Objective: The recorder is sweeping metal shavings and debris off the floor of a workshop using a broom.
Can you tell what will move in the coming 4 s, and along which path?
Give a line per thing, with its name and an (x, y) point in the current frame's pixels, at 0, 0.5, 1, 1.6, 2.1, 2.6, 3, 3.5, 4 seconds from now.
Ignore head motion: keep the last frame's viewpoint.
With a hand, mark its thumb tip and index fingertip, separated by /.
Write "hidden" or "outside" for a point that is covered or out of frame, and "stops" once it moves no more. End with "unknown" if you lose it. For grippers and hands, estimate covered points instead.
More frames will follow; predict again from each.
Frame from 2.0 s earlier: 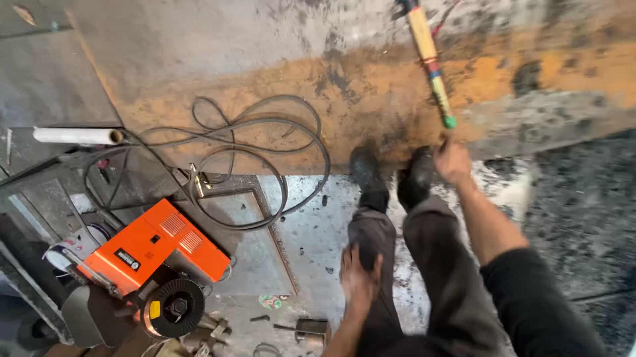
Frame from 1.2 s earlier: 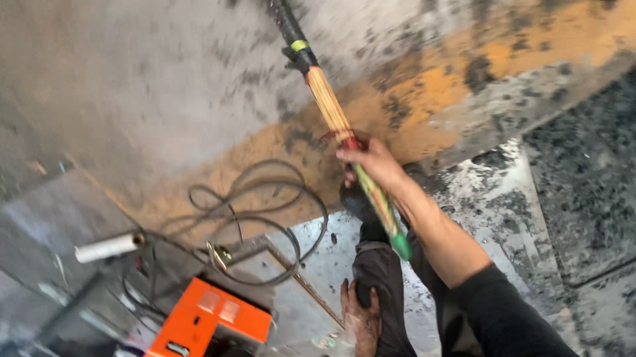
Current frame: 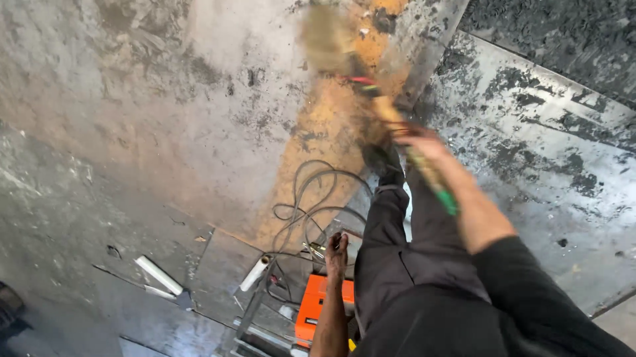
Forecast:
straw broom with taped handle: (372, 93) (495, 142) (526, 180) (514, 215) outside (617, 259) (506, 285) outside outside
left hand: (345, 234)/(339, 230) (344, 224)/(341, 222) (367, 260)/(361, 257) (470, 271)/(452, 259) (472, 273)/(451, 260) (493, 204)/(489, 187) (477, 147)/(461, 133) (572, 134)/(555, 114) outside
right hand: (399, 141)/(399, 131) (506, 209)/(513, 188) (538, 244)/(545, 222) (548, 271)/(537, 251) outside (586, 316)/(590, 307) (493, 303)/(486, 302) (618, 281)/(609, 270) outside/(635, 259)

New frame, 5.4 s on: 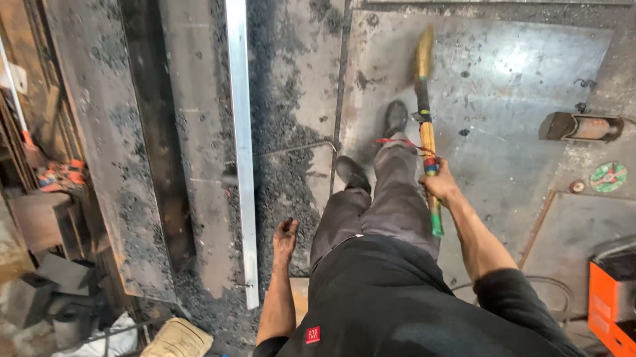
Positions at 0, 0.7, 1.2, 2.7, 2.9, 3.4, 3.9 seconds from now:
straw broom with taped handle: (424, 113) (412, 2) outside outside outside outside outside
pale grey rectangular block: hidden hidden hidden outside outside outside (415, 22)
left hand: (295, 222)/(291, 219) (318, 175)/(312, 176) (309, 106)/(310, 113) outside outside outside outside/(407, 9)
right hand: (421, 180)/(436, 159) (421, 69)/(432, 48) outside outside outside outside outside

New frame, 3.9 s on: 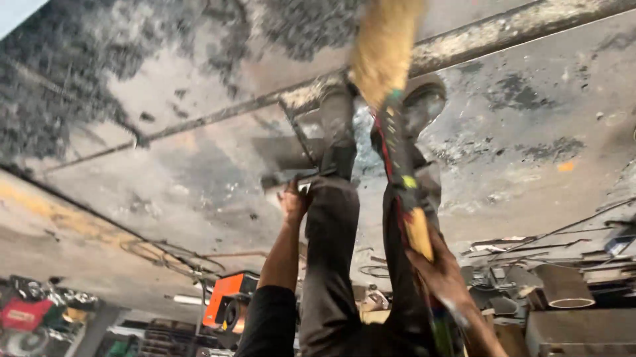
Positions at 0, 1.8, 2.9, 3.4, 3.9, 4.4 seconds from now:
straw broom with taped handle: (407, 182) (359, 129) (348, 216) (238, 261) (248, 234) (207, 194)
open-ended steel wrench: hidden hidden (309, 239) (333, 226) (319, 197) hidden
right hand: (416, 259)/(427, 225) (349, 194)/(369, 154) (384, 296)/(396, 240) (304, 301)/(272, 261) (301, 266)/(281, 221) (255, 227)/(232, 188)

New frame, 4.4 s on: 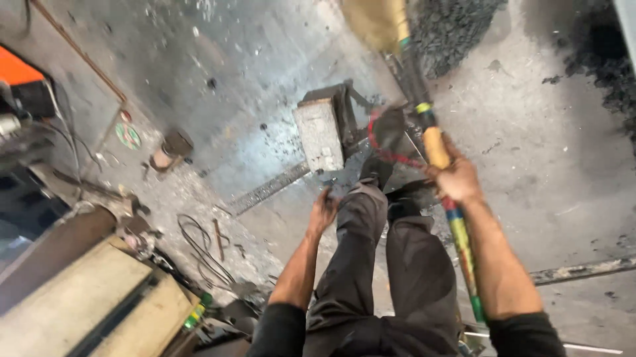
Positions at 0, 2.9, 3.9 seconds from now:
straw broom with taped handle: (423, 109) (549, 116) (541, 125)
long silver metal bar: hidden (386, 114) (235, 106)
left hand: (336, 199)/(330, 187) (346, 115)/(375, 119) (251, 202)/(260, 212)
right hand: (424, 176)/(443, 137) (512, 252)/(528, 242) (532, 152)/(547, 145)

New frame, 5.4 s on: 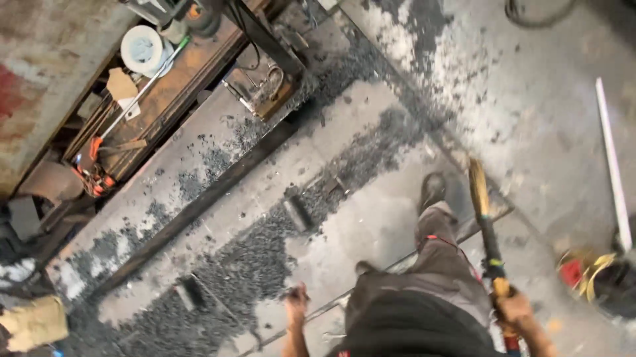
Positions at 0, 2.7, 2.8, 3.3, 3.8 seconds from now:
straw broom with taped handle: (494, 263) outside outside outside outside
left hand: (303, 278)/(308, 290) outside outside outside outside
right hand: (496, 295)/(499, 288) outside outside outside outside

